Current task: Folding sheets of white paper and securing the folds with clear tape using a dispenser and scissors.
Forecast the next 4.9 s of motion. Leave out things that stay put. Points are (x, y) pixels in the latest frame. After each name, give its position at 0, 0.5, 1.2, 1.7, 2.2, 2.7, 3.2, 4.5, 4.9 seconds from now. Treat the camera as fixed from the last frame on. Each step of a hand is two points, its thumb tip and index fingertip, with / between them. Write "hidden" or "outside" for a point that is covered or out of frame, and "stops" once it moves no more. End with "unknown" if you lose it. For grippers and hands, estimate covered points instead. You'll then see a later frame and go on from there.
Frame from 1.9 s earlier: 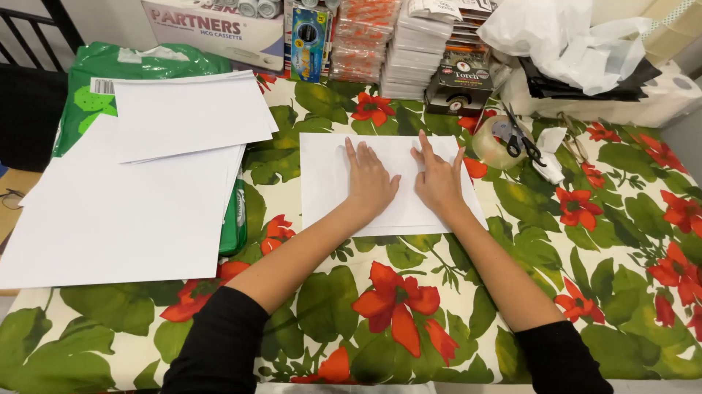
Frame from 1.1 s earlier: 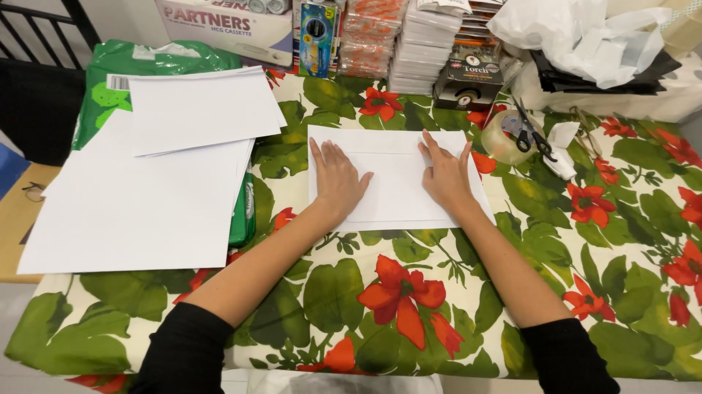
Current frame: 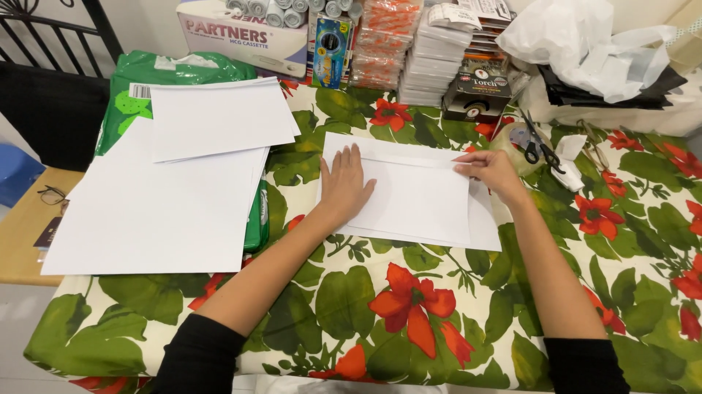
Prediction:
white paper sheet: (401, 198) (406, 160) (220, 104) (214, 114) (219, 121) stops
white paper sheet: (159, 200) (159, 200) (159, 200) (159, 200) (148, 206) (217, 230) (392, 205) (411, 196) (409, 194)
left hand: (371, 181)/(353, 148) (364, 147)/(362, 144) (156, 95)/(151, 94) (173, 111)/(129, 94) (198, 285)/(204, 239) (275, 250)/(276, 234) (424, 231)/(430, 194) (386, 162)/(401, 155) (387, 156)/(401, 156)
right hand: (455, 171)/(455, 160) (478, 136)/(476, 122) (443, 199)/(433, 181) (422, 207)/(412, 187) (424, 208)/(412, 191) (396, 217)/(378, 206) (432, 198)/(430, 188) (424, 173)/(417, 154) (425, 171)/(416, 149)

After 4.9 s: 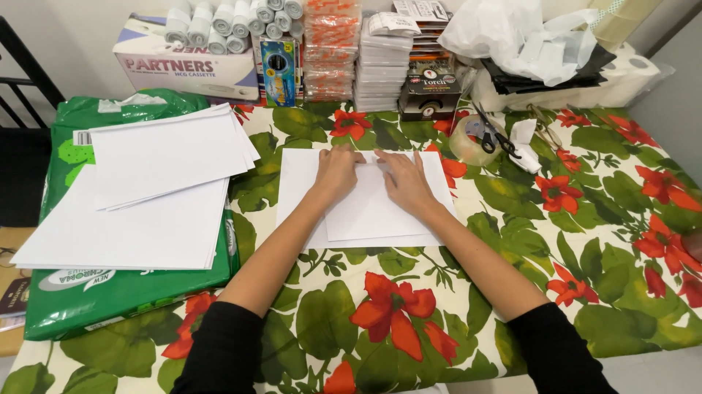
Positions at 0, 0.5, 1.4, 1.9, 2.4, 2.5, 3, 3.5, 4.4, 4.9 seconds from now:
white paper sheet: (374, 200) (378, 203) (379, 203) (387, 203) (392, 201) (389, 201) (390, 203) (377, 203) (376, 193) (321, 173)
left hand: (348, 166)/(362, 164) (366, 178)/(374, 165) (376, 184)/(373, 166) (374, 184)/(371, 167) (374, 185)/(372, 167) (375, 185)/(373, 167) (394, 179)/(380, 160) (350, 187)/(328, 171) (340, 150)/(327, 143) (258, 118)/(257, 129)
right hand: (387, 176)/(375, 155) (390, 174)/(377, 157) (386, 185)/(372, 147) (415, 178)/(414, 148) (430, 175)/(422, 146) (405, 187)/(393, 149) (401, 185)/(393, 148) (401, 188)/(396, 150) (386, 160)/(385, 151) (421, 117)/(425, 122)

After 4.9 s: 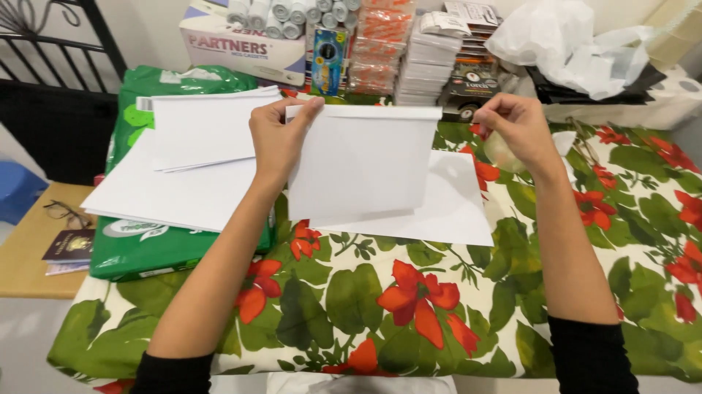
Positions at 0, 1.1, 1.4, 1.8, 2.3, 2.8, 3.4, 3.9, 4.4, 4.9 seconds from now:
white paper sheet: (360, 162) (239, 129) (234, 132) (225, 134) (213, 138) stops
white paper sheet: (181, 192) (181, 192) (194, 212) (150, 174) (313, 135) (413, 197) (408, 202) (398, 198) (401, 201) (402, 202)
left hand: (324, 99)/(320, 109) (206, 115)/(192, 112) (207, 137)/(200, 137) (224, 137)/(231, 136) (319, 175)/(364, 190) (376, 166)/(365, 159) (386, 177)/(378, 165) (375, 167)/(369, 145) (391, 172)/(397, 162) (398, 176)/(406, 159)
right hand: (473, 115)/(475, 120) (222, 252)/(214, 226) (214, 249)/(211, 233) (190, 162)/(176, 165) (421, 122)/(404, 120) (454, 240)/(447, 230) (418, 180)/(408, 155) (412, 174)/(406, 161) (412, 173)/(406, 164) (423, 173)/(410, 164)

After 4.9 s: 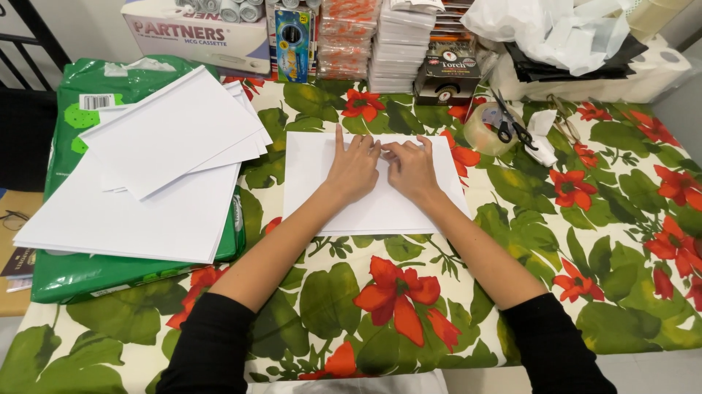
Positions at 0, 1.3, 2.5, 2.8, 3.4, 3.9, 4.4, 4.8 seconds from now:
white paper sheet: (376, 192) (380, 196) (388, 196) (385, 196) (374, 195) (381, 193) (381, 179) (379, 163)
left hand: (369, 165)/(377, 146) (386, 183)/(378, 156) (398, 173)/(390, 154) (367, 181)/(349, 161) (356, 185)/(319, 167) (342, 177)/(333, 155) (347, 137)/(346, 144) (314, 106)/(289, 139)
right hand: (396, 160)/(382, 151) (385, 174)/(389, 147) (402, 183)/(410, 141) (402, 185)/(408, 143) (403, 188)/(405, 147) (404, 163)/(401, 152) (409, 157)/(406, 148) (468, 114)/(464, 117)

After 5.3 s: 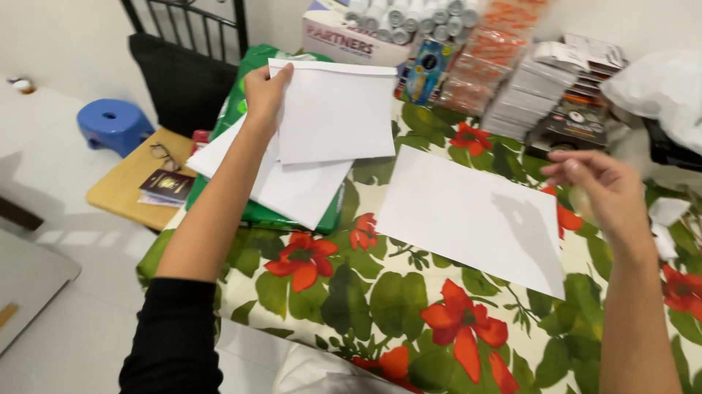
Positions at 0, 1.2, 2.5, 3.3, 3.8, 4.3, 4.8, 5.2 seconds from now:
white paper sheet: (335, 112) (310, 130) stops
white paper sheet: (287, 184) (295, 184) (499, 190) (487, 213) (483, 213) (476, 212) stops
left hand: (289, 66)/(284, 82) (279, 169)/(282, 165) (485, 219)/(484, 229) (481, 181)/(485, 163) (475, 182)/(484, 171) (470, 177)/(471, 176) (467, 176)/(475, 173) (474, 188)/(489, 176)
right hand: (564, 164)/(551, 157) (307, 217)/(302, 212) (548, 188)/(556, 169) (520, 220)/(539, 206) (515, 209)/(512, 173) (505, 201)/(501, 168) stops

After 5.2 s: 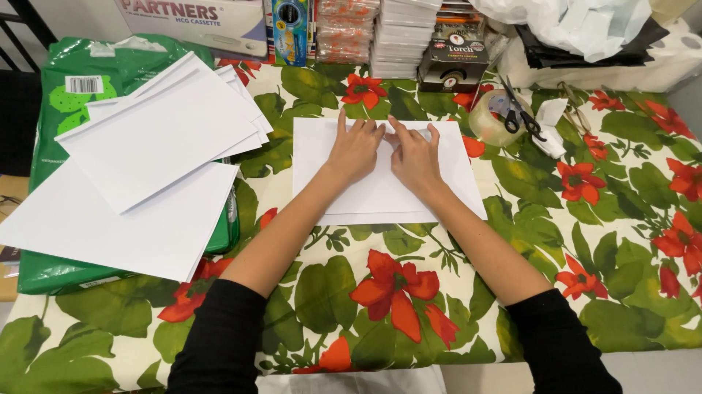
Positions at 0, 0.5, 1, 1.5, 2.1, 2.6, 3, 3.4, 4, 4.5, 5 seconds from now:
left hand: (370, 146)/(381, 129) (371, 148)/(380, 134) (372, 148)/(378, 135) (372, 149)/(378, 136) (371, 149)/(378, 136) (403, 139)/(394, 120) (396, 159)/(365, 142) (398, 149)/(366, 127) (357, 169)/(310, 146) (349, 170)/(313, 146) (347, 171)/(315, 147)
right hand: (400, 148)/(389, 121) (402, 149)/(388, 114) (407, 151)/(394, 117) (412, 155)/(408, 120) (419, 157)/(434, 122) (409, 154)/(413, 107) (410, 154)/(414, 108) (407, 153)/(414, 108) (413, 157)/(409, 112) (358, 141)/(355, 133) (349, 131)/(345, 129)

